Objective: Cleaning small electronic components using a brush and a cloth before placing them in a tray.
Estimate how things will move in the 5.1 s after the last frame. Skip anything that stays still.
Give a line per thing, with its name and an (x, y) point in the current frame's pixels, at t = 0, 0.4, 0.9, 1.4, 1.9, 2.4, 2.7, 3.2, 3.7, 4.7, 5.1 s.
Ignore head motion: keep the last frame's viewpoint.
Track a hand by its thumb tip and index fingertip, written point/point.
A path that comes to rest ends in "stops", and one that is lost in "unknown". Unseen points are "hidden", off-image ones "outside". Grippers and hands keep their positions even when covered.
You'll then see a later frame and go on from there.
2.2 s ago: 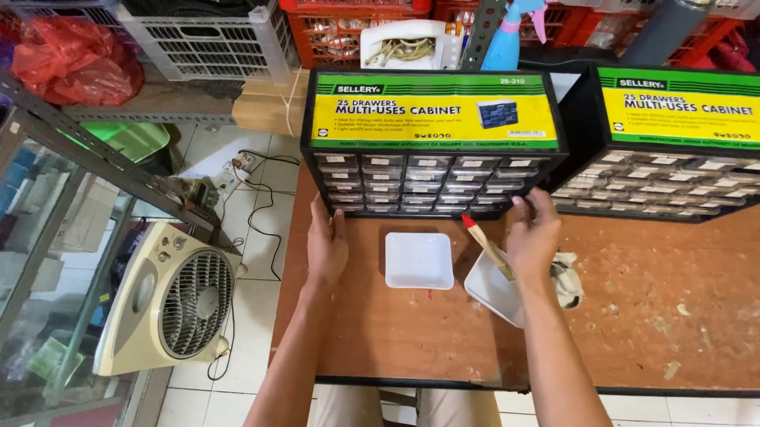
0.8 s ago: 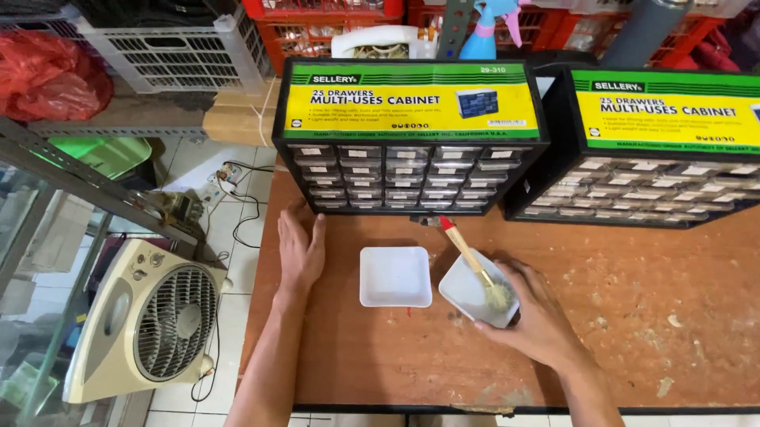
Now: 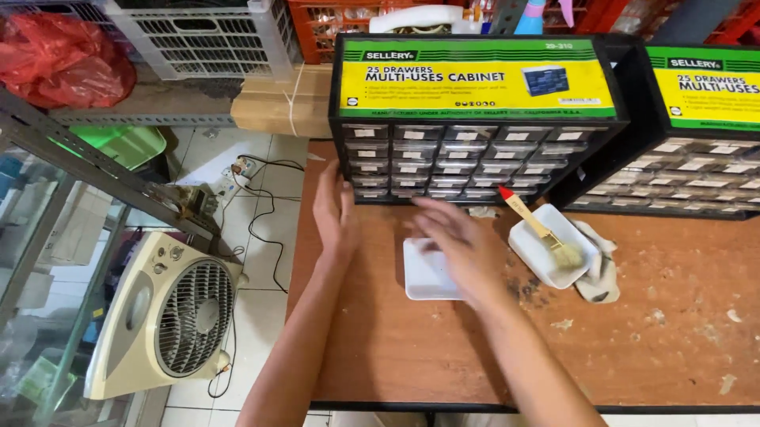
clear drawer of green components: (410, 170) (410, 170) (410, 170) (410, 170) (416, 185) (414, 178) (413, 168) stops
clear drawer of black components: (369, 168) (372, 165) (371, 197) (371, 181) (372, 170) stops
clear drawer of green components: (451, 170) (451, 170) (451, 170) (451, 170) (451, 170) (451, 170) (457, 169) (463, 190) (455, 169) stops
left hand: (342, 182)/(340, 159) (343, 189)/(347, 174) (322, 195)/(343, 174) (357, 206)/(345, 174) (363, 191)/(343, 176) (360, 190)/(342, 181) (358, 189)/(341, 176) (358, 190)/(344, 179) (359, 183)/(345, 183) (354, 181)/(343, 182) (368, 190)/(367, 177)
right hand: (418, 220)/(418, 198) (372, 183)/(366, 176) (377, 232)/(373, 233) (377, 197)/(372, 198) (420, 222)/(421, 215) (420, 200)/(414, 203) (453, 184)/(454, 173) (471, 229)/(466, 231) (506, 191)/(503, 174) (513, 179)/(511, 188) (506, 177)/(492, 166)

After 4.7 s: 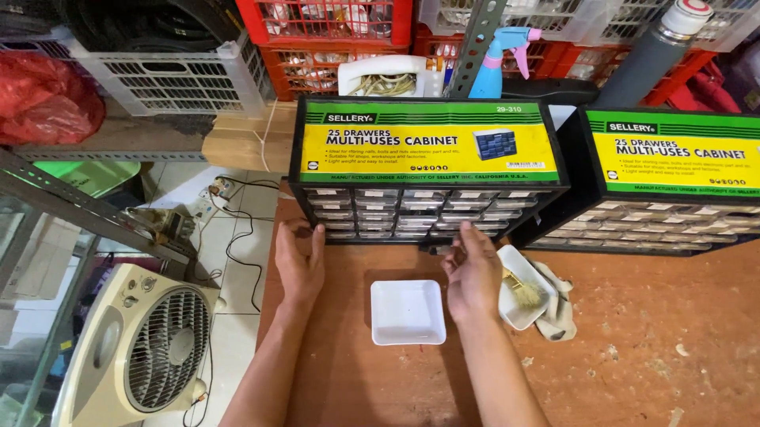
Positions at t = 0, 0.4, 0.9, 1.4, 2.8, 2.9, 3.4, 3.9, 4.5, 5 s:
clear drawer of black components: (335, 216) (335, 216) (335, 216) (335, 216) (335, 216) (335, 216) (335, 216) (335, 216) (325, 250) (328, 250)
clear drawer of multicoloured components: (463, 206) (463, 206) (463, 206) (463, 206) (464, 227) (464, 225) (455, 207) stops
left hand: (318, 225)/(307, 226) (330, 237)/(328, 225) (338, 243)/(337, 227) (336, 253)/(328, 236) (314, 265)/(333, 238) (314, 264)/(331, 239) (308, 265)/(323, 215) (285, 252)/(327, 215) (314, 278)/(319, 307) (319, 278)/(331, 299)
right hand: (467, 225)/(465, 233) (459, 226)/(447, 213) (415, 231)/(408, 209) (423, 262)/(421, 242) (477, 280)/(476, 264) (477, 281)/(473, 261) (522, 247)/(508, 209) (519, 251)/(507, 215) (371, 278)/(370, 253) (348, 270)/(349, 234)

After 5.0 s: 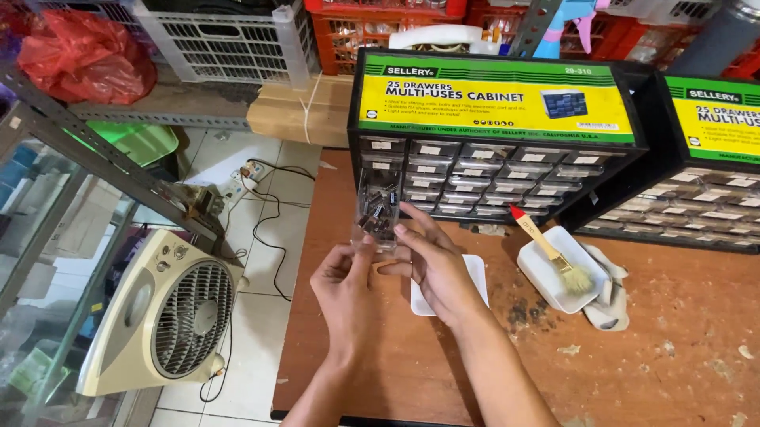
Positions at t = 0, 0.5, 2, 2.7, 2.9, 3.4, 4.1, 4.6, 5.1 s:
clear drawer of green components: (423, 183) (423, 183) (423, 183) (421, 206) (419, 207) (420, 208) (424, 206) (420, 206) (425, 212)
clear drawer of black components: (378, 211) (378, 214) (380, 190) (381, 182) stops
left hand: (368, 238)/(380, 260) (373, 255)/(384, 272) (402, 218)/(350, 190) (373, 200)/(355, 193) (408, 221)/(401, 202) (403, 226)/(417, 210) (415, 243)/(415, 239) (405, 248)/(401, 254) (409, 252)/(413, 247)
right hand: (397, 233)/(397, 201) (402, 236)/(399, 200) (417, 195)/(415, 185) (423, 243)/(417, 242) (423, 248)/(417, 246) (423, 249)/(416, 247) (431, 224)/(425, 210) (427, 237)/(419, 235) (434, 243)/(431, 251)

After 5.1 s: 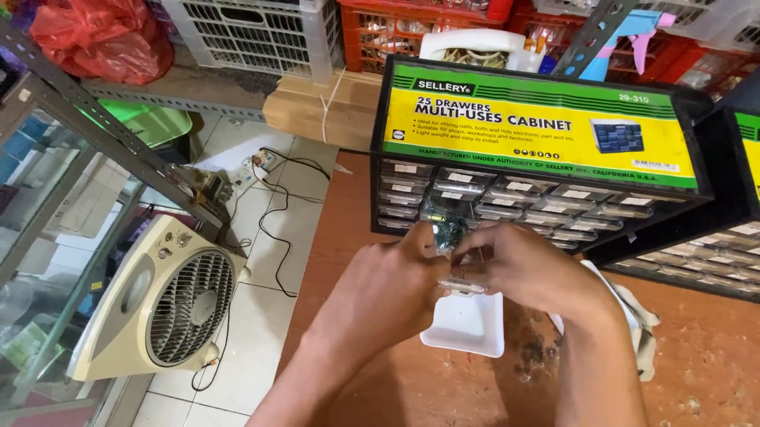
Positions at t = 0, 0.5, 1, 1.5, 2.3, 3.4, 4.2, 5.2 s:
wooden brush with red tip: (574, 288) (574, 288) (574, 288) (574, 288) (574, 288) (574, 288) (574, 288) (618, 302)
clear drawer of green components: (448, 242) (438, 259) (392, 263) (395, 268) (390, 270) (384, 264) stops
black cylindrical capacitor: hidden hidden hidden hidden hidden (396, 282) (462, 315) (461, 303)
left hand: (426, 283)/(431, 277) (428, 318)/(418, 312) (361, 311)/(381, 301) (361, 313)/(374, 310) (360, 318)/(373, 307) (379, 317)/(373, 304) (439, 301)/(447, 296) (455, 307)/(452, 295)
right hand: (453, 275)/(449, 283) (443, 305)/(430, 290) (396, 290)/(403, 286) (412, 305)/(407, 299) (401, 288)/(405, 290) (395, 297)/(382, 282) (460, 315)/(463, 312) (583, 305)/(606, 293)

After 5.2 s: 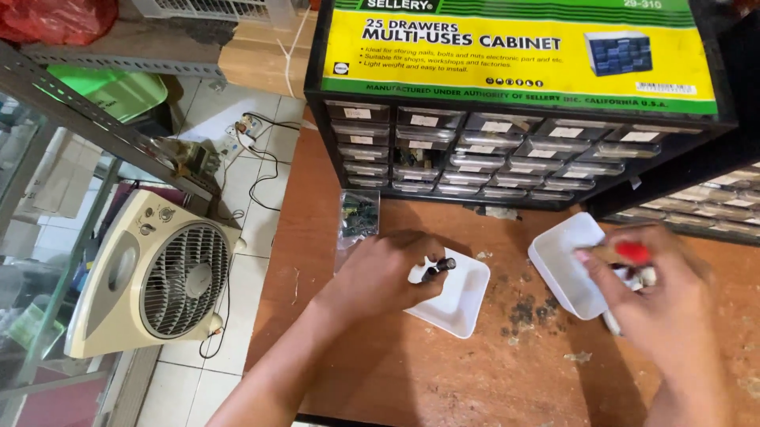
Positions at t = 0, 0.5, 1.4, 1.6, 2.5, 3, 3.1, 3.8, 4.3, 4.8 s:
wooden brush with red tip: (620, 256) (557, 271) (525, 309) (528, 312) (566, 290) (557, 262) (554, 261) (611, 265) (555, 320) (552, 311)
black cylindrical capacitor: (443, 266) (440, 262) (429, 235) (427, 222) (465, 260) (467, 266) (467, 266) (448, 240) (444, 242) (448, 248)
small black capacitor: (429, 274) (433, 271) (441, 265) stops
left hand: (437, 270)/(433, 258) (441, 268)/(435, 253) (444, 246)/(448, 228) (433, 231)/(435, 215) (467, 274)/(471, 267) (473, 275)/(468, 259) (475, 274)/(472, 255) (454, 250)/(453, 227) (450, 252)/(452, 228) (451, 259)/(457, 238)
right hand: (581, 262)/(606, 247) (505, 238)/(515, 230) (489, 279)/(499, 264) (488, 278)/(484, 274) (499, 266)/(503, 257) (500, 270)/(499, 262) (496, 270)/(497, 261) (607, 257)/(552, 236) (515, 304)/(506, 277) (516, 287)/(515, 269)

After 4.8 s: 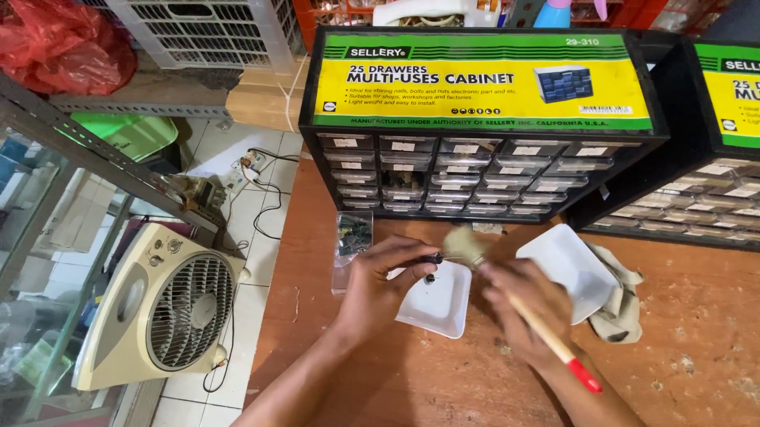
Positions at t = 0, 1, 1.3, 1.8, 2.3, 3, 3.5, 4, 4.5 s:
wooden brush with red tip: (525, 311) (523, 317) (516, 317) (541, 326) (528, 318) (546, 319) (536, 313) (602, 293) (728, 230)
black cylindrical capacitor: (430, 259) (429, 258) (426, 254) (427, 253) (433, 252) (439, 259) (432, 250) (434, 217) (467, 148)
left hand: (433, 268)/(437, 249) (431, 265)/(432, 258) (425, 261)/(429, 253) (430, 263)/(426, 245) (436, 270)/(436, 239) (437, 267)/(440, 252) (430, 258)/(433, 241) (434, 229)/(435, 209) (460, 169)/(467, 129)
right hand: (493, 291)/(490, 274) (489, 298)/(483, 285) (478, 297)/(473, 278) (506, 307)/(498, 283) (491, 306)/(477, 290) (517, 307)/(501, 284) (494, 306)/(481, 281) (524, 273)/(530, 245) (674, 219)/(696, 175)

